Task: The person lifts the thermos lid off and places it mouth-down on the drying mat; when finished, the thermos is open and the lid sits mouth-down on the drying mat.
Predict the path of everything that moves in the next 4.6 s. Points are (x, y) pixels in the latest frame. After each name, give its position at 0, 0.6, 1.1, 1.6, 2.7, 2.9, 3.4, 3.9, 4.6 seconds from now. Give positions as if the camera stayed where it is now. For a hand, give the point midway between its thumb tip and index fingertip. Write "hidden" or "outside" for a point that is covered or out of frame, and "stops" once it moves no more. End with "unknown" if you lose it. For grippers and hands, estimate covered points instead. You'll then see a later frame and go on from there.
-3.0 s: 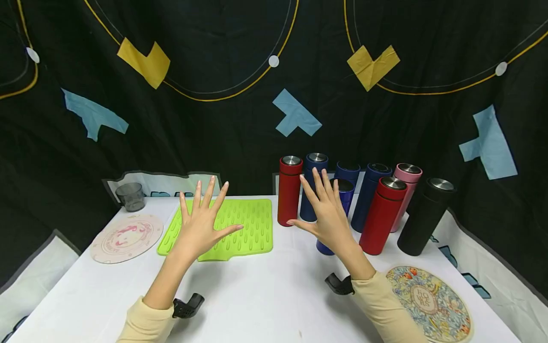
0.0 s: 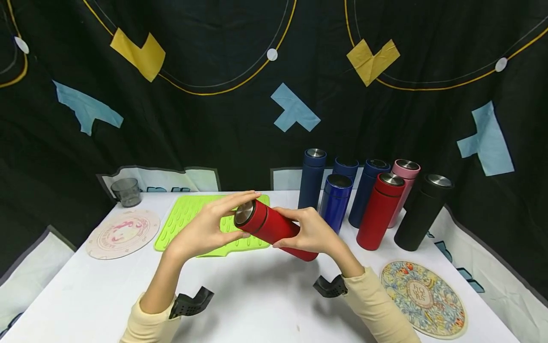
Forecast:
red thermos body: (284, 234) (285, 236) (287, 232) (285, 222) stops

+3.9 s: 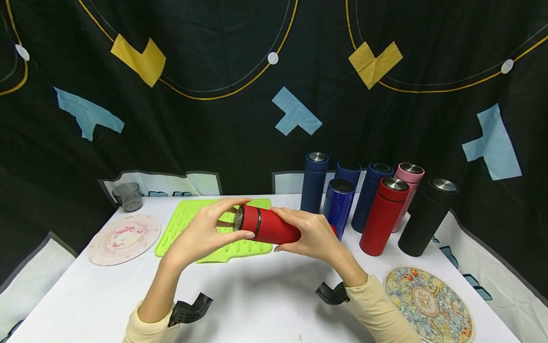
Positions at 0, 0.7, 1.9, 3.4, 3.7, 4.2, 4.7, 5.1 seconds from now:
red thermos body: (289, 230) (286, 230) (288, 229) (284, 220) (283, 210) (281, 196) (284, 193) (283, 192)
red steel-topped thermos lid: (247, 221) (246, 221) (245, 220) (183, 205) (182, 209) stops
left hand: (246, 218) (245, 222) (241, 219) (180, 204) (179, 208) stops
right hand: (267, 230) (266, 231) (269, 228) (274, 209) (276, 198) (277, 182) (279, 179) (279, 178)

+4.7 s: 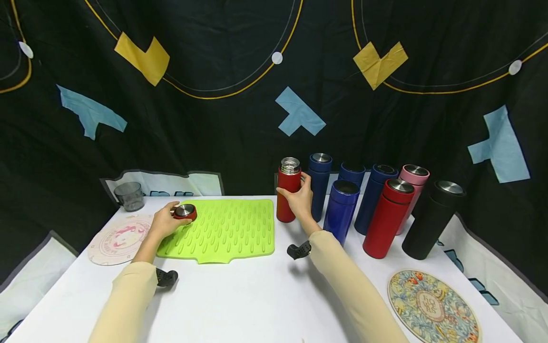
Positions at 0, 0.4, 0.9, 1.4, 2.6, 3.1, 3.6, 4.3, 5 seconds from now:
glossy blue thermos body: (340, 214) (340, 214) (340, 214) (340, 214) (340, 214) (338, 224) (333, 224) (305, 218) (291, 221)
glossy blue black-topped thermos lid: (345, 190) (345, 190) (345, 190) (345, 190) (345, 190) (345, 190) (340, 187) (296, 183) (266, 207)
left hand: (179, 210) (180, 211) (177, 213) (192, 223) (194, 246) (196, 244) (220, 228) (256, 199) (264, 212)
right hand: (282, 179) (282, 178) (285, 183) (290, 201) (342, 207) (335, 211) (331, 210) (299, 205) (280, 219)

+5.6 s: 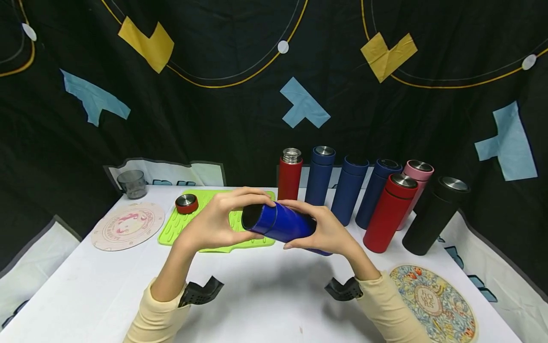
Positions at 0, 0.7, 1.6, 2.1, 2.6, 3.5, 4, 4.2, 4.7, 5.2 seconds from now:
glossy blue thermos body: (298, 227) (296, 225) (301, 220) (307, 214) (303, 220) (307, 218) (305, 220) (308, 218) (309, 218) (305, 220)
glossy blue black-topped thermos lid: (259, 218) (254, 217) (259, 214) (259, 204) (261, 213) (263, 210) (264, 212) (262, 209) (264, 209) (266, 213)
left hand: (261, 222) (256, 218) (261, 217) (259, 202) (260, 214) (263, 209) (263, 213) (261, 209) (261, 208) (262, 212)

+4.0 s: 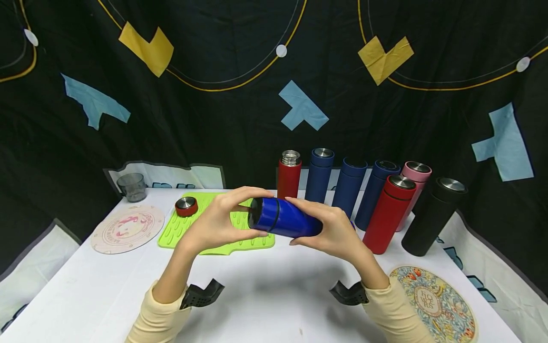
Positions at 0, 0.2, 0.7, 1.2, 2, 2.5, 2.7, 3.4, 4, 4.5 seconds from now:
glossy blue thermos body: (304, 221) (307, 219) (308, 219) (305, 222) (305, 225) (312, 217) (312, 217) (310, 219) (302, 214) (290, 209)
glossy blue black-topped thermos lid: (263, 213) (262, 210) (263, 210) (265, 214) (266, 215) (264, 208) (265, 210) (261, 207) (238, 202) (222, 198)
left hand: (262, 214) (260, 210) (260, 209) (261, 214) (264, 217) (261, 209) (261, 208) (257, 207) (237, 203) (220, 200)
right hand: (284, 221) (282, 218) (282, 219) (285, 221) (286, 224) (285, 218) (285, 218) (286, 218) (289, 208) (279, 203)

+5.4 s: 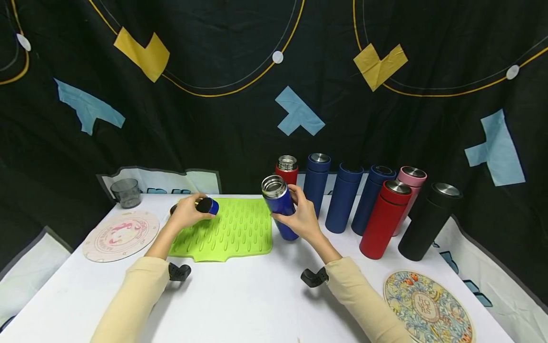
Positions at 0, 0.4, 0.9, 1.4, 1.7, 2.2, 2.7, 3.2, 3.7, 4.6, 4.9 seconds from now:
left hand: (205, 206) (203, 207) (204, 207) (205, 207) (204, 207) (204, 215) (197, 234) (191, 244) (192, 249) (218, 223) (234, 211)
right hand: (273, 201) (277, 196) (280, 195) (282, 196) (285, 196) (299, 194) (308, 185) (311, 182) (310, 182) (311, 186) (313, 186)

